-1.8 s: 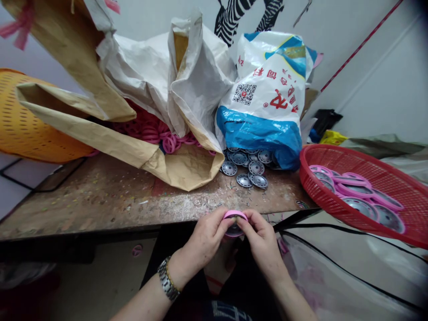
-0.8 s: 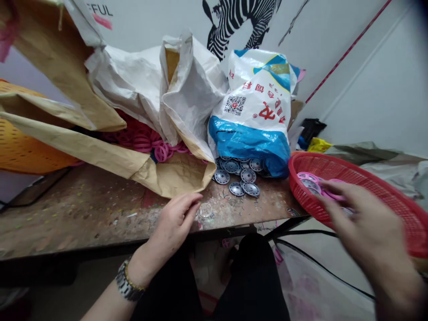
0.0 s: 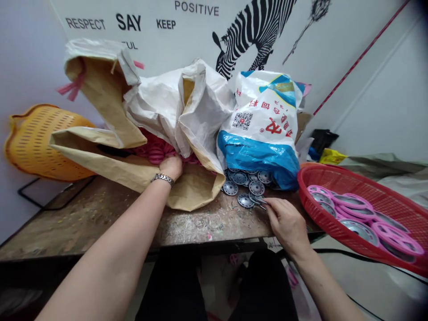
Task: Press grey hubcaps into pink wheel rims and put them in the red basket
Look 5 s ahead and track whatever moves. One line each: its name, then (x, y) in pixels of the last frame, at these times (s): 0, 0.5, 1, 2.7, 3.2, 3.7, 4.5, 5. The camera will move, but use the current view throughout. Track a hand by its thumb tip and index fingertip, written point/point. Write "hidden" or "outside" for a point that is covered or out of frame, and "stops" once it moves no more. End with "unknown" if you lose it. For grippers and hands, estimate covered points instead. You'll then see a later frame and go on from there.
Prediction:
pink wheel rim: hidden (200, 190) (224, 222) (298, 214) (406, 237) hidden hidden hidden
grey hubcap: (259, 202) (251, 206) (230, 220) (296, 217) hidden hidden hidden hidden
left hand: (184, 167)/(180, 161) (206, 177)/(203, 189) (228, 219)/(232, 218) (242, 240)/(243, 220) (195, 195)/(199, 191) unknown
right hand: (266, 205)/(260, 201) (256, 205)/(256, 209) (236, 216)/(237, 218) (289, 222)/(289, 213) (276, 203)/(269, 197) (239, 210)/(236, 205) (242, 206)/(242, 204) (241, 207)/(239, 203)

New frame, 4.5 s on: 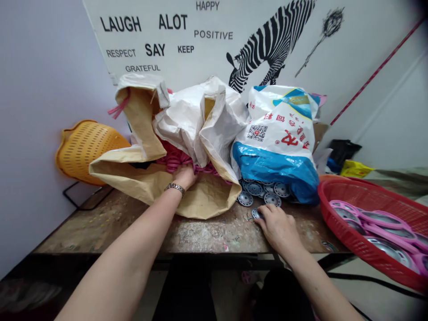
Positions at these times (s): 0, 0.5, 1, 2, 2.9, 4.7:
pink wheel rim: hidden (197, 182) (208, 198) (229, 228) (244, 237) hidden
grey hubcap: (257, 214) (259, 214) (261, 212) (261, 217) (247, 238) hidden
left hand: (199, 174)/(192, 169) (202, 191)/(201, 187) (212, 205)/(208, 189) (230, 240)/(230, 207) (244, 241)/(245, 237) (177, 187)/(179, 186)
right hand: (258, 217)/(259, 215) (257, 218)/(255, 214) (260, 214)/(260, 210) (261, 212)/(267, 218) (246, 236)/(244, 230) (292, 225)/(287, 207)

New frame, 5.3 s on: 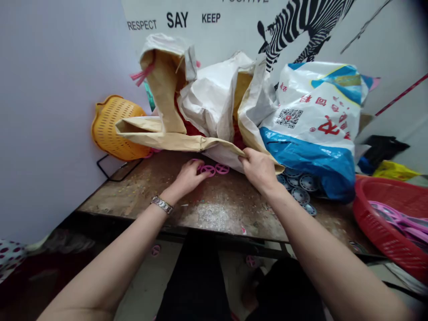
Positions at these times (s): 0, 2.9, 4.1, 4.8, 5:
pink wheel rim: hidden hidden (261, 202) (263, 226) (262, 229)
left hand: (211, 173)/(208, 163) (240, 181)/(236, 175) (250, 204)/(253, 195) (266, 224)/(262, 226) (267, 226)/(258, 228)
right hand: (240, 158)/(240, 160) (242, 151)/(237, 152) (261, 207)/(262, 200) (275, 242)/(268, 237) (302, 205)/(302, 201)

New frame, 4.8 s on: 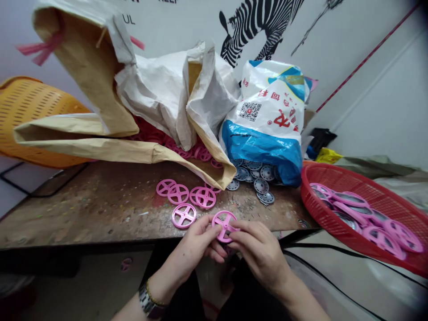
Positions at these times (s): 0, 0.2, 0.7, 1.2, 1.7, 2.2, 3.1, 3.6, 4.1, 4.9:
pink wheel rim: (225, 226) (224, 229) (222, 229) (227, 225) (236, 240) (237, 241) (245, 245) (334, 218) hidden hidden
grey hubcap: (261, 185) (261, 185) (260, 185) (259, 218) (247, 236) (239, 243) (244, 248) (332, 221) hidden hidden
pink wheel rim: (205, 198) (205, 198) (205, 198) (205, 198) (205, 198) (205, 198) (205, 198) (205, 198) (210, 197) (223, 225)
left hand: (227, 224)/(225, 224) (227, 226)/(222, 228) (223, 226)/(220, 230) (222, 228)/(224, 230) (225, 242)/(234, 223) (241, 243)/(238, 242) (245, 257)/(248, 239) (233, 223)/(230, 202) (215, 206)/(207, 192) (230, 232)/(224, 209)
right hand: (235, 241)/(229, 237) (261, 198)/(261, 193) (260, 181)/(266, 184) (265, 214)/(266, 222) (250, 229)/(252, 234) (243, 236)/(246, 230) (247, 242)/(243, 242) (316, 231)/(318, 216) unknown

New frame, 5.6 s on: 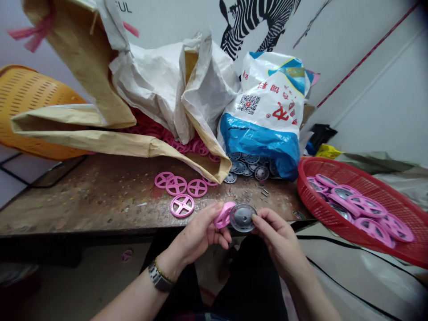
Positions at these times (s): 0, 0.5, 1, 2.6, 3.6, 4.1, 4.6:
pink wheel rim: (225, 215) (232, 223) (233, 225) hidden hidden hidden hidden
grey hubcap: (243, 218) (234, 226) (234, 229) hidden hidden hidden hidden
pink wheel rim: (211, 180) (211, 180) (211, 180) hidden (221, 203) stops
grey hubcap: (230, 177) (230, 177) (230, 177) (230, 177) (230, 177) (233, 183) (249, 195)
left hand: (225, 204)/(234, 213) (227, 209)/(240, 221) (236, 226)/(237, 230) (212, 189)/(213, 190) (222, 213)/(224, 206) (228, 214)/(225, 191) (231, 212)/(224, 191)
right hand: (252, 215)/(254, 223) (242, 222)/(245, 226) (240, 225)/(238, 220) (326, 209)/(323, 199) (233, 190)/(234, 190) (230, 186)/(237, 181) (252, 191)/(255, 192)

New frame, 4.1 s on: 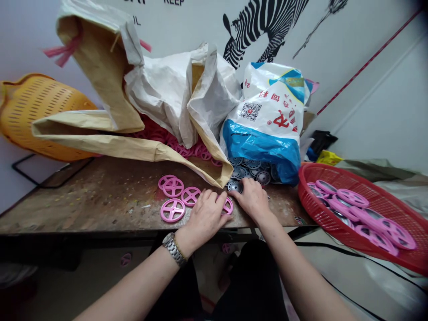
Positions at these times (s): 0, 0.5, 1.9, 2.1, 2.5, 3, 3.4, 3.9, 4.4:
pink wheel rim: (225, 206) (226, 208) (241, 228) (242, 228) (308, 220) hidden hidden hidden hidden
grey hubcap: (235, 186) (252, 198) (244, 229) (244, 229) (305, 222) hidden hidden hidden hidden
pink wheel rim: (173, 210) (173, 210) (173, 210) (173, 210) (173, 210) (175, 208) (179, 211) (198, 217) (211, 216)
left hand: (229, 217)/(227, 195) (233, 215)/(226, 195) (242, 234)/(245, 222) (239, 234)/(241, 214) (228, 231)/(227, 206) (181, 213)/(176, 198) (185, 214)/(179, 191) (204, 226)/(200, 195) (215, 229)/(212, 193)
right hand: (231, 190)/(238, 185) (253, 195)/(256, 196) (244, 225)/(243, 227) (243, 226)/(243, 225) (306, 225)/(312, 217) (317, 207)/(315, 201) (243, 181)/(242, 176) (233, 173)/(236, 166) (245, 189)/(249, 194)

